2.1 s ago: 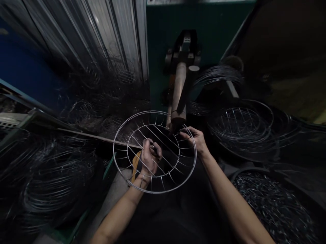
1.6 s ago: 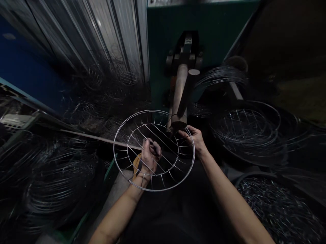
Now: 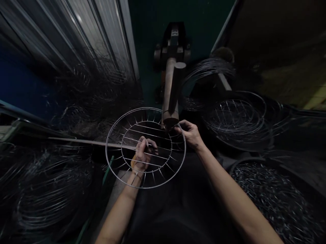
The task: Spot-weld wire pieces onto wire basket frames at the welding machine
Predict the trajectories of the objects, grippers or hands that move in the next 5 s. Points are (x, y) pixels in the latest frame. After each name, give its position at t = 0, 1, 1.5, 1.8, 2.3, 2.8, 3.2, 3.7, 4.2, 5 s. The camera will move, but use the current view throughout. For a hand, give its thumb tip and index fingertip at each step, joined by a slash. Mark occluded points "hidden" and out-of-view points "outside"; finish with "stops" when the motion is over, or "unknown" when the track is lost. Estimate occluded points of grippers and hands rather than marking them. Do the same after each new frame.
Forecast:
round wire basket frame: (146, 147) (148, 143) (154, 143) (158, 147) (156, 153) (154, 146) (150, 145) (151, 148) (152, 143) (153, 143)
left hand: (146, 139)/(146, 146) (151, 140)/(151, 143) (155, 138)/(157, 143) (157, 142)/(159, 149) (154, 146)/(157, 153) (152, 139)/(154, 147) (150, 140)/(152, 147) (153, 144)/(151, 149) (151, 140)/(151, 144) (162, 146)/(155, 145)
right hand: (175, 128)/(176, 127) (191, 133)/(189, 129) (189, 128)/(187, 126) (187, 129)/(185, 127) (185, 134)/(183, 129) (179, 126)/(179, 125) (177, 125)/(178, 124) (180, 134)/(181, 130) (177, 125)/(184, 119) (184, 132)/(184, 129)

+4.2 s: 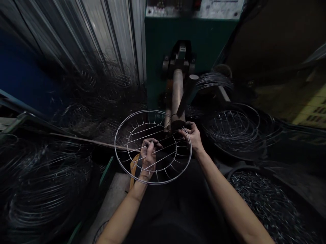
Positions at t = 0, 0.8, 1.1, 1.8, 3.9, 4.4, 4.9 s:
round wire basket frame: (153, 146) (154, 146) (156, 148) (154, 150) hidden (148, 151) (145, 150)
left hand: (153, 142)/(152, 147) (163, 149)/(156, 149) (164, 149)/(156, 151) (165, 157)/(157, 153) unknown
right hand: (178, 130)/(185, 125) (185, 137)/(185, 135) (183, 133)/(182, 131) (190, 145)/(188, 142) unknown

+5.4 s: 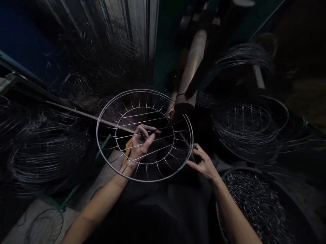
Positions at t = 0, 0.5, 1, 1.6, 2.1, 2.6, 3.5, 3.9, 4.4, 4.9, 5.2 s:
round wire basket frame: (145, 135) (147, 132) (145, 128) (150, 132) (148, 130) (150, 119) (148, 119) (146, 120) (144, 119) (146, 118) (148, 112)
metal file with black and yellow handle: (190, 148) (185, 142) (188, 144) (187, 144) (189, 139) (190, 138) (186, 136) (180, 138) (180, 142) (184, 142) (185, 141)
left hand: (154, 135)/(147, 140) (152, 129)/(147, 131) (152, 129)/(146, 128) (158, 132)/(152, 132) (157, 130)/(151, 129) (158, 123)/(150, 121) (158, 121)/(149, 120) (156, 123)/(147, 122) (153, 125)/(145, 123) (155, 124)/(146, 122) (157, 121)/(150, 118)
right hand: (185, 162)/(187, 158) (182, 152)/(182, 148) (185, 153)/(187, 152) (184, 157)/(182, 152) (185, 151)/(187, 150) (190, 148)/(190, 146) (184, 147)/(184, 144) (177, 149)/(178, 149) (177, 153)/(180, 154) (180, 153)/(184, 155) (182, 153)/(184, 153)

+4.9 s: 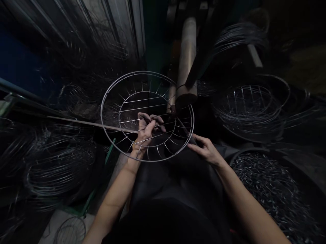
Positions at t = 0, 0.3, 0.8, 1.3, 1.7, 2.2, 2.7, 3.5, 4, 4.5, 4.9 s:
round wire basket frame: (147, 117) (148, 111) (150, 104) (156, 104) (153, 104) (149, 105) (150, 108) (146, 107) (149, 118) (151, 129) (153, 134)
metal file with black and yellow handle: (188, 134) (189, 133) (189, 130) (191, 129) (188, 128) (187, 131) (189, 132) (191, 131) (234, 162) (313, 219) (313, 219)
left hand: (157, 121)/(148, 121) (159, 118)/(151, 116) (157, 112)/(150, 106) (163, 111)/(156, 107) (160, 112)/(151, 110) (158, 114)/(150, 111) (158, 115)/(150, 113) (158, 113)/(151, 109) unknown
right hand: (187, 145)/(190, 146) (188, 145)/(190, 145) (188, 140)/(192, 140) (192, 137)/(194, 136) (188, 136)/(191, 137) (185, 137)/(189, 140) (186, 141)/(190, 142) (189, 140)/(189, 137) unknown

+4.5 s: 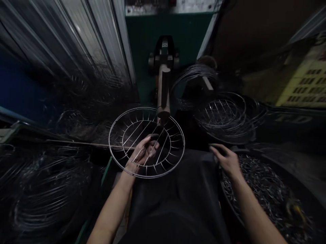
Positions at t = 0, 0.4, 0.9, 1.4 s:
round wire basket frame: (147, 142) (149, 148) (152, 151) (152, 143)
right hand: (215, 149)/(208, 146) (177, 129)/(175, 127) (173, 130)/(174, 129) (171, 123)/(174, 123)

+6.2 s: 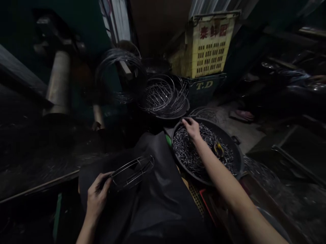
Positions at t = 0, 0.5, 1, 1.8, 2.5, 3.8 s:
small wire ring frame: (132, 172) (140, 163) (140, 163) (135, 164) (133, 157) (128, 144)
left hand: (110, 179)/(112, 175) (116, 164)/(121, 161) (131, 175)/(125, 151) (126, 172)/(113, 153) (124, 165)/(122, 148) (120, 157)/(113, 145)

